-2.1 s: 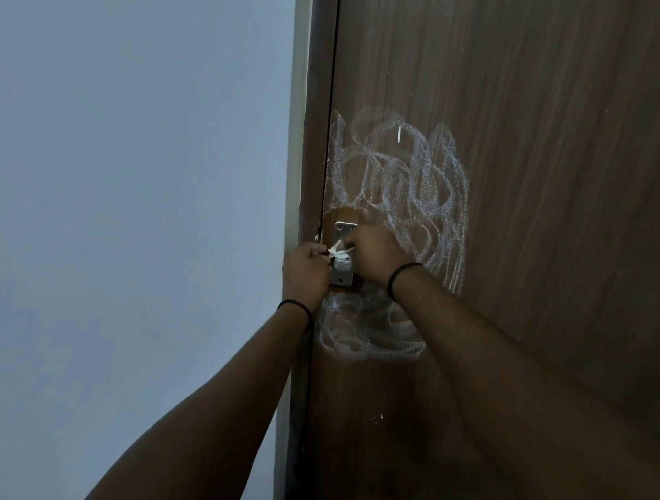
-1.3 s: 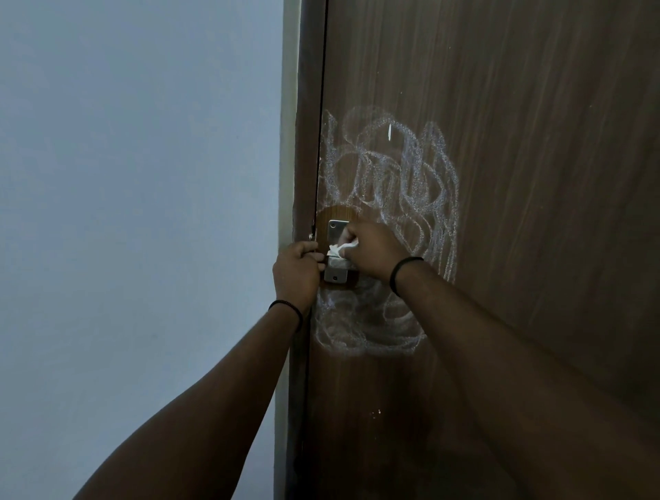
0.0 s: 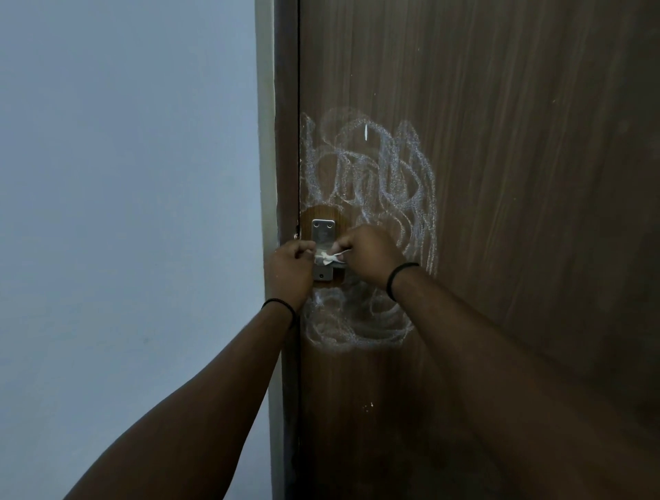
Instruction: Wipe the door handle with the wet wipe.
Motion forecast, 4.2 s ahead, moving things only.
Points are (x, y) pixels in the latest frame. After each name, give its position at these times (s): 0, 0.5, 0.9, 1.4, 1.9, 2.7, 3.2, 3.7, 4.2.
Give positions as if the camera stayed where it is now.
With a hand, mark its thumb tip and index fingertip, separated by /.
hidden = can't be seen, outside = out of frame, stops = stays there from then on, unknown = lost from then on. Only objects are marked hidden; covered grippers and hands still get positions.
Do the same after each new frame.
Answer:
white wet wipe: (331, 257) (355, 257) (360, 256) (326, 243) (313, 240) (316, 249) (315, 251) (309, 259) (325, 247)
left hand: (305, 249)/(314, 242) (308, 250)/(316, 244) (308, 253)/(316, 243) (292, 252)/(301, 247) (305, 241)/(306, 235) (310, 254)/(311, 248) (310, 253)/(311, 246) (306, 261)/(306, 253) (301, 250)/(301, 241)
right hand: (344, 257)/(333, 255) (368, 256)/(356, 255) (373, 256)/(360, 256) (332, 246)/(329, 241) (321, 229)/(317, 228) (351, 233)/(342, 239) (354, 236)/(349, 244) (357, 232)/(351, 240) (336, 244)/(319, 238)

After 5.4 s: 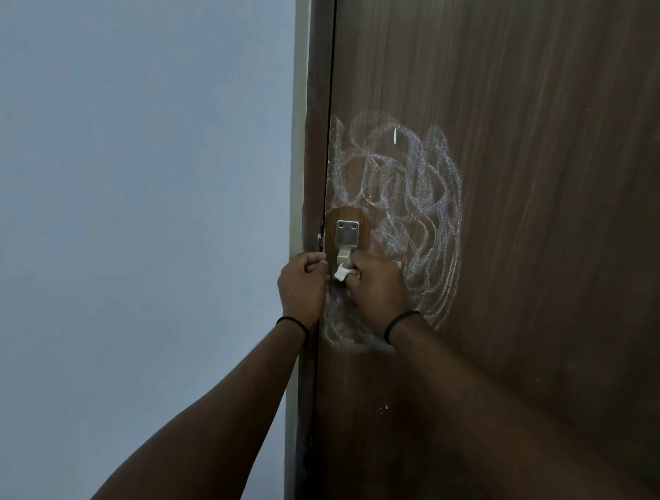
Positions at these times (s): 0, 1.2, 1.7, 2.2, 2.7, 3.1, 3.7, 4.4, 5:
white wet wipe: (344, 272) (393, 262) (390, 265) (369, 259) (378, 255) (376, 248) (354, 259) (387, 260) (365, 252)
left hand: (320, 263)/(326, 257) (332, 247)/(347, 261) (329, 250)/(343, 260) (329, 251)/(341, 255) (331, 252)/(339, 256) (330, 254)/(341, 255) (323, 265)/(340, 267) (328, 262)/(344, 271) (327, 258)/(342, 268)
right hand: (355, 273)/(347, 273) (392, 273)/(398, 276) (390, 270)/(395, 272) (372, 269)/(376, 268) (377, 265)/(383, 266) (379, 256)/(383, 259) (367, 266)/(357, 254) (408, 285)/(392, 257) (383, 258)/(374, 263)

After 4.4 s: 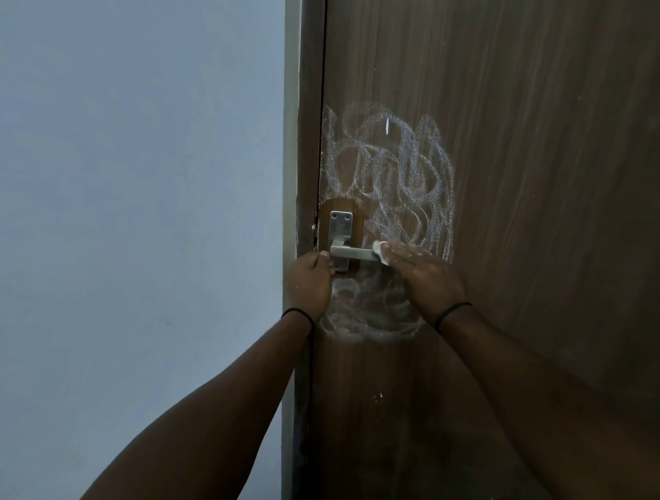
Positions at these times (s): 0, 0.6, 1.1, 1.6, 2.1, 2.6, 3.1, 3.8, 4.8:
white wet wipe: (381, 250) (358, 242) (376, 254) (400, 237) (342, 240) (345, 226) (340, 230) (335, 213) (350, 231)
left hand: (321, 252)/(337, 261) (321, 248)/(335, 258) (319, 249)/(333, 254) (315, 243)/(329, 251) (335, 234)/(340, 230) (338, 227)/(344, 224) (329, 228)/(334, 226) (326, 217)/(332, 215) (320, 231)/(322, 218)
right hand: (400, 274)/(385, 247) (376, 248)/(367, 253) (375, 244)/(374, 257) (405, 240)/(397, 235) (348, 236)/(346, 243) (347, 223)/(352, 224) (344, 231)/(348, 233) (342, 219)/(338, 214) (353, 233)/(356, 233)

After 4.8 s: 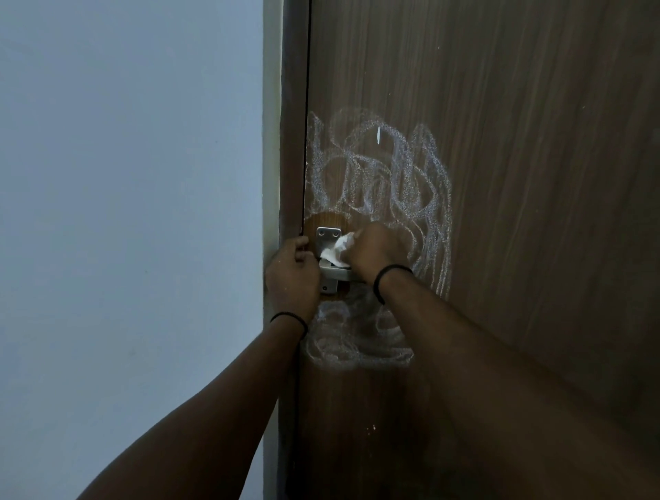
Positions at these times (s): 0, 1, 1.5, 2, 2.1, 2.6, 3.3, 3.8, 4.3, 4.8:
white wet wipe: (338, 249) (322, 247) (316, 277) (330, 290) (329, 290) (346, 288) (341, 288) (341, 263) (337, 299) (339, 231)
left hand: (304, 251)/(306, 236) (312, 247)/(310, 241) (309, 278)/(309, 279) (330, 298)/(329, 297) (327, 297)/(334, 298) (342, 293)/(348, 297) (338, 302)/(333, 295) (307, 285)/(312, 273) (325, 297)/(335, 305) (315, 249)/(333, 234)
right hand: (341, 252)/(344, 252) (341, 235)/(332, 235) (362, 244)/(352, 246) (394, 264)/(384, 264) (394, 265)/(384, 265) (355, 302)/(348, 284) (348, 291)/(358, 283) (341, 279)/(347, 276) (344, 304)/(345, 304) (348, 235)/(346, 228)

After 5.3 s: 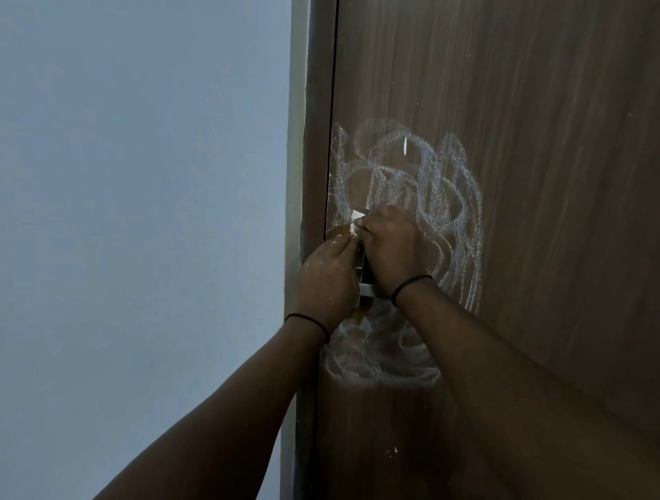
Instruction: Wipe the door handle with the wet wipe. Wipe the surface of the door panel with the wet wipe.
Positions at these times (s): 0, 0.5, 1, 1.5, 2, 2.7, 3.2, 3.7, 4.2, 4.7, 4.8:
white wet wipe: (357, 221) (372, 221) (376, 195) (374, 194) (387, 182) (384, 171) (394, 140) (381, 130) (405, 152) (442, 135) (435, 137)
left hand: (349, 263)/(353, 241) (348, 272)/(355, 242) (355, 264)/(358, 239) (358, 268)/(356, 237) (362, 269)/(365, 233) (360, 262)/(365, 238) (360, 265)/(363, 240) (361, 263)/(364, 237) stops
right hand: (362, 230)/(363, 237) (382, 221)/(384, 230) (388, 207)/(381, 196) (384, 229)/(383, 189) (392, 216)/(397, 175) (390, 205)/(393, 164) (397, 173)/(406, 132) (380, 167)/(391, 125) (403, 190)/(417, 148) (428, 173)/(454, 133) (420, 174)/(443, 134)

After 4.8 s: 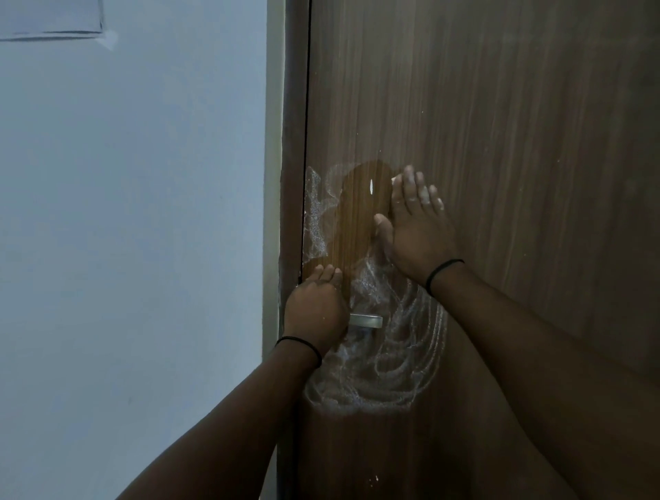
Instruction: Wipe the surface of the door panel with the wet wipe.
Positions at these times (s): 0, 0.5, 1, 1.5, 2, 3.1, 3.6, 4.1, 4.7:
white wet wipe: (395, 180) (397, 206) (401, 210) (377, 218) (400, 231) (404, 254) (401, 266) (429, 254) (399, 278)
right hand: (383, 213)/(402, 178) (390, 240)/(405, 202) (393, 242)/(410, 208) (369, 251)/(384, 215) (396, 264)/(409, 227) (397, 288)/(411, 251) (404, 297)/(410, 263) (425, 284)/(439, 252) (397, 313)/(406, 276)

